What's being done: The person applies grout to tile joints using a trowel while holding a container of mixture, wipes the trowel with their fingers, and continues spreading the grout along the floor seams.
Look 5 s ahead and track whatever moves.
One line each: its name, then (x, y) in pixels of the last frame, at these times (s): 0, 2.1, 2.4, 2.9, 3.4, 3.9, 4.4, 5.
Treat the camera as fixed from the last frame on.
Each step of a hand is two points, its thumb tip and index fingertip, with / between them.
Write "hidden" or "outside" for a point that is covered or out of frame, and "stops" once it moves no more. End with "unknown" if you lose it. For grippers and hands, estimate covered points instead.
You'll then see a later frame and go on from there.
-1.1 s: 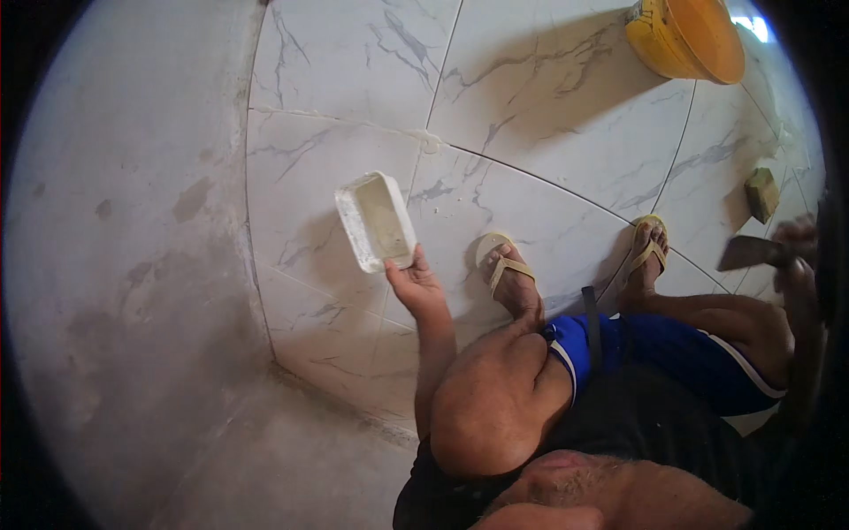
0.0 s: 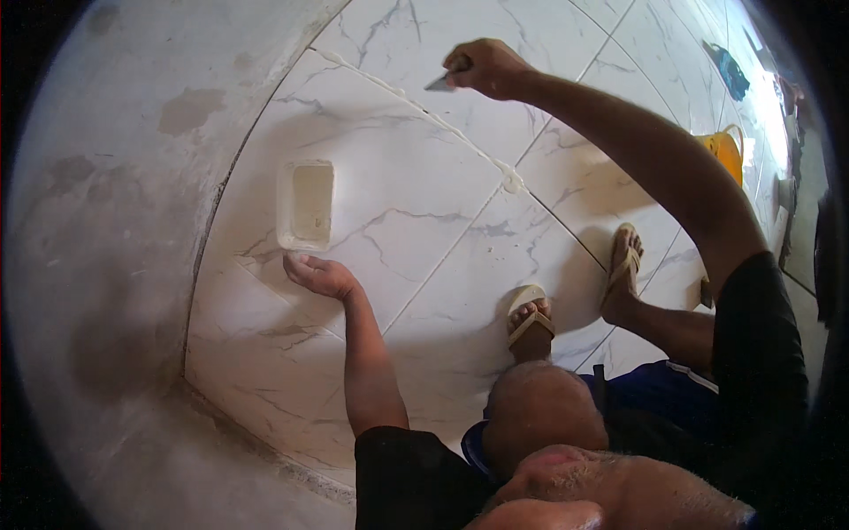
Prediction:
small metal putty knife: (448, 78) (322, 40) (347, 56) (389, 79) (428, 107) (472, 137) (459, 118) (523, 176)
left hand: (299, 256)/(286, 252) (323, 244)/(293, 251) (318, 245)/(290, 250) (315, 244)/(286, 248) stops
right hand: (450, 79)/(451, 64) (331, 43)/(327, 33) (356, 56)/(350, 48) (399, 84)/(392, 75) (442, 115)/(438, 106) (485, 149)/(481, 138) (468, 127)/(464, 114) (538, 190)/(531, 177)

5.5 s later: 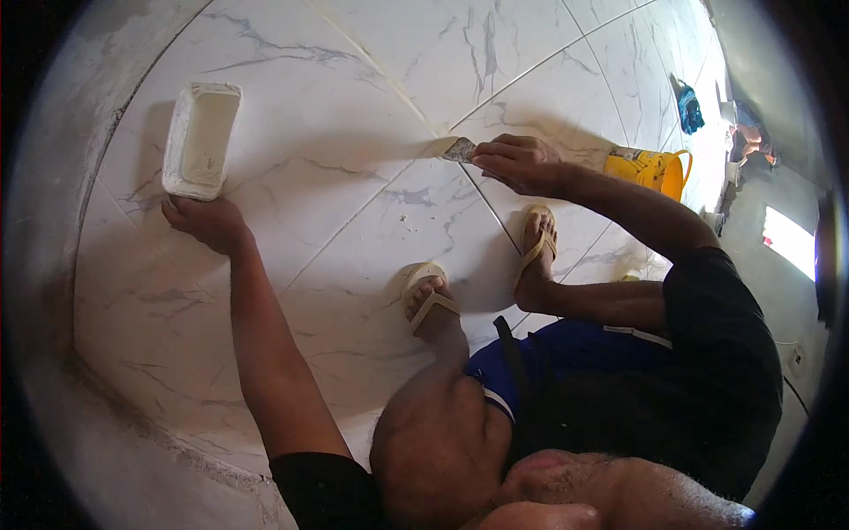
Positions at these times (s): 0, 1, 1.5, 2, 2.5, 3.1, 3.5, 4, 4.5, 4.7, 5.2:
small metal putty knife: (468, 152) (489, 164) (479, 171) (466, 151) (454, 127) (457, 132) (453, 124) (413, 65) (409, 71) (405, 54) (406, 72)
right hand: (488, 172)/(480, 160) (507, 189)/(499, 178) (489, 182)/(490, 171) (476, 164)/(476, 152) (464, 135)/(463, 124) (470, 152)/(465, 141) (470, 148)/(462, 138) (431, 89)/(423, 67) (426, 93)/(416, 77) (421, 72)/(415, 56) (425, 95)/(414, 80)

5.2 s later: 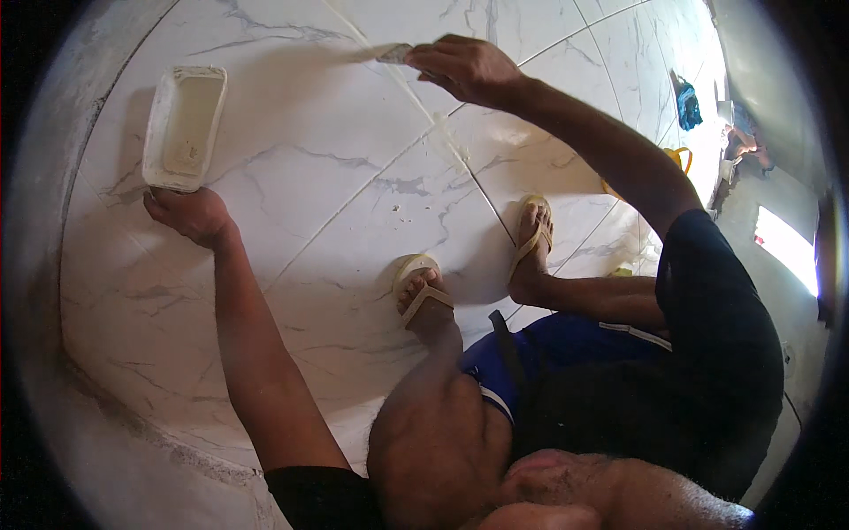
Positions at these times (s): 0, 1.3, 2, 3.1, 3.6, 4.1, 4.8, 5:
small metal putty knife: (403, 54) (428, 74) (452, 102) (469, 124) (472, 147) (468, 136) (485, 174) (487, 160)
left hand: (181, 182)/(156, 184) (179, 183)/(153, 185) (178, 184)/(154, 182) (179, 185)/(159, 184) (176, 187)/(156, 184) (170, 185)/(153, 185) (164, 157)/(181, 173) (167, 165)/(179, 173)
right hand: (423, 79)/(412, 62) (444, 103)/(435, 85) (474, 126)/(463, 110) (488, 148)/(479, 133) (492, 173)/(484, 159) (479, 160)/(478, 144) (491, 194)/(493, 180) (493, 177)/(497, 162)

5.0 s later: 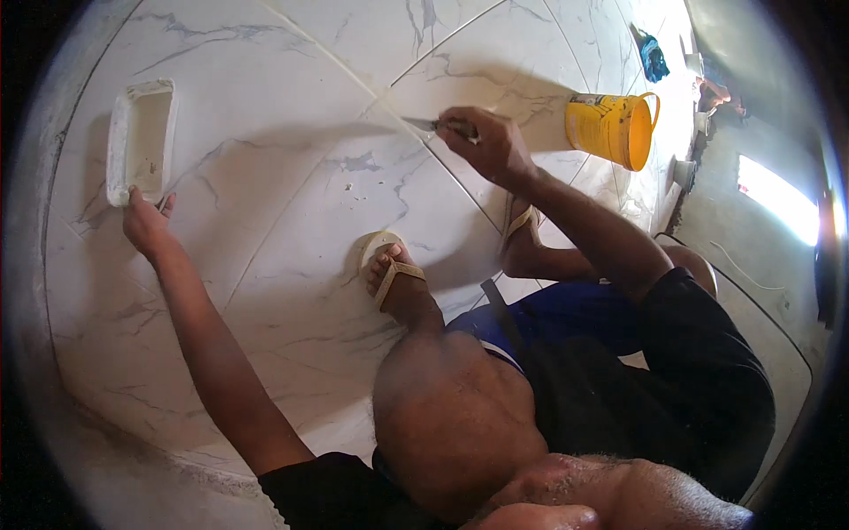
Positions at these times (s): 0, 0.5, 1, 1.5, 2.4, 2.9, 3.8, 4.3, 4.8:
white rectangular plastic tub: (142, 142) (174, 174) (227, 188) (255, 187) (297, 162) (226, 146) (326, 104) (359, 116) (399, 113)
small metal putty knife: (435, 126) (427, 122) (419, 85) (429, 139) (427, 76) outside (516, 148) (603, 195) (539, 246)
left hand: (131, 183)/(144, 190) (163, 221)/(169, 221) (204, 243)/(204, 233) (229, 240)/(229, 228) (262, 207)/(253, 192) (197, 189)/(191, 181) (291, 139)/(269, 111) (316, 135)/(316, 109) (352, 118)/(354, 85)
right hand: (443, 142)/(446, 126) (435, 110)/(439, 112) (426, 92)/(426, 76) (437, 157)/(438, 145) (438, 78)/(438, 66) outside (535, 146)/(527, 137) (625, 207)/(616, 198) (552, 258)/(546, 254)

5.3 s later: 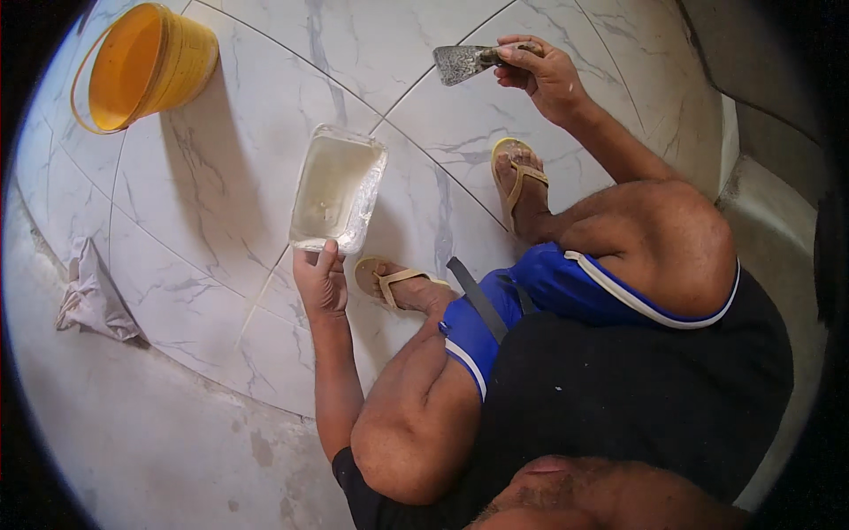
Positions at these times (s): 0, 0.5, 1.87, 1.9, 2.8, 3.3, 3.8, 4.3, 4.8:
white rectangular plastic tub: (337, 189) (335, 182) (395, 202) (404, 202) (452, 195) (505, 208) (520, 205) (531, 206) (537, 207)
small metal putty knife: (478, 60) (562, 112) (633, 249) (634, 252) (629, 252) (582, 201) (552, 203) (544, 219) (546, 225)
left hand: (332, 239)/(314, 217) (316, 239)/(289, 205) (373, 259)/(332, 209) (384, 260)/(337, 206) (433, 251)/(386, 183) (476, 252)/(454, 183) (496, 248)/(472, 170) (508, 247)/(481, 166) (509, 255)/(487, 166)
right hand: (505, 48)/(498, 41) (595, 112)/(587, 104) (652, 264)/(648, 252) (653, 268)/(649, 255) (646, 268)/(643, 255) (569, 241)/(583, 218) (563, 248)/(559, 229) (555, 260)/(550, 235) (551, 270)/(544, 254)

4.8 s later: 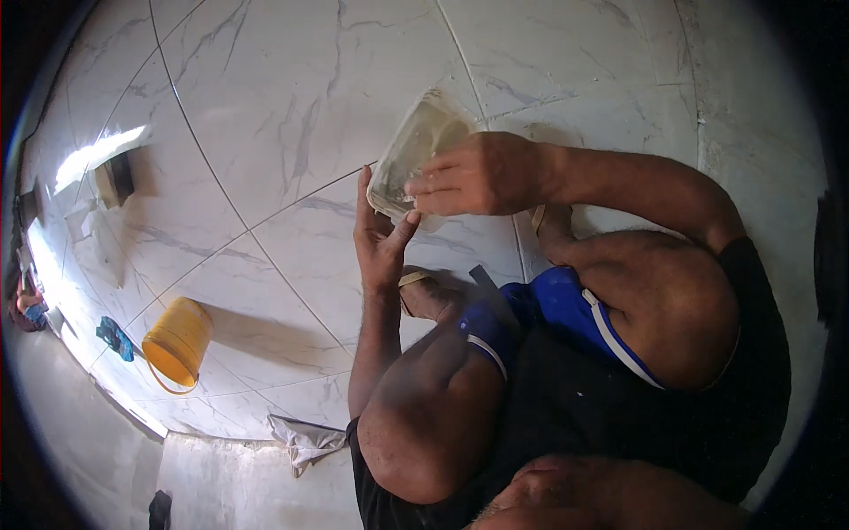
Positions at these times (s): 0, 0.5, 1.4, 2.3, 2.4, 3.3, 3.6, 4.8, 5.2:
white rectangular plastic tub: (422, 159) (410, 160) (415, 150) (415, 157) (414, 159) (430, 168) (429, 174) (418, 178) (411, 176)
small metal putty knife: (406, 183) (410, 121) (386, 169) (399, 191) (406, 193) (410, 203) (415, 205) (437, 157) (446, 166)
left hand: (421, 213)/(370, 168) (405, 211)/(357, 172) (411, 206)/(357, 163) (401, 208)/(358, 170) (401, 208)/(357, 171) (413, 214)/(371, 171) (410, 216)/(372, 174) (398, 221)/(361, 180) (396, 219)/(358, 179)
right hand: (444, 204)/(425, 199) (458, 141)/(438, 136) (435, 190)/(406, 180) (449, 215)/(446, 211) (459, 220)/(458, 214) (469, 225)/(470, 218) (482, 221)/(479, 214) (482, 171)/(463, 172) (487, 184)/(468, 183)

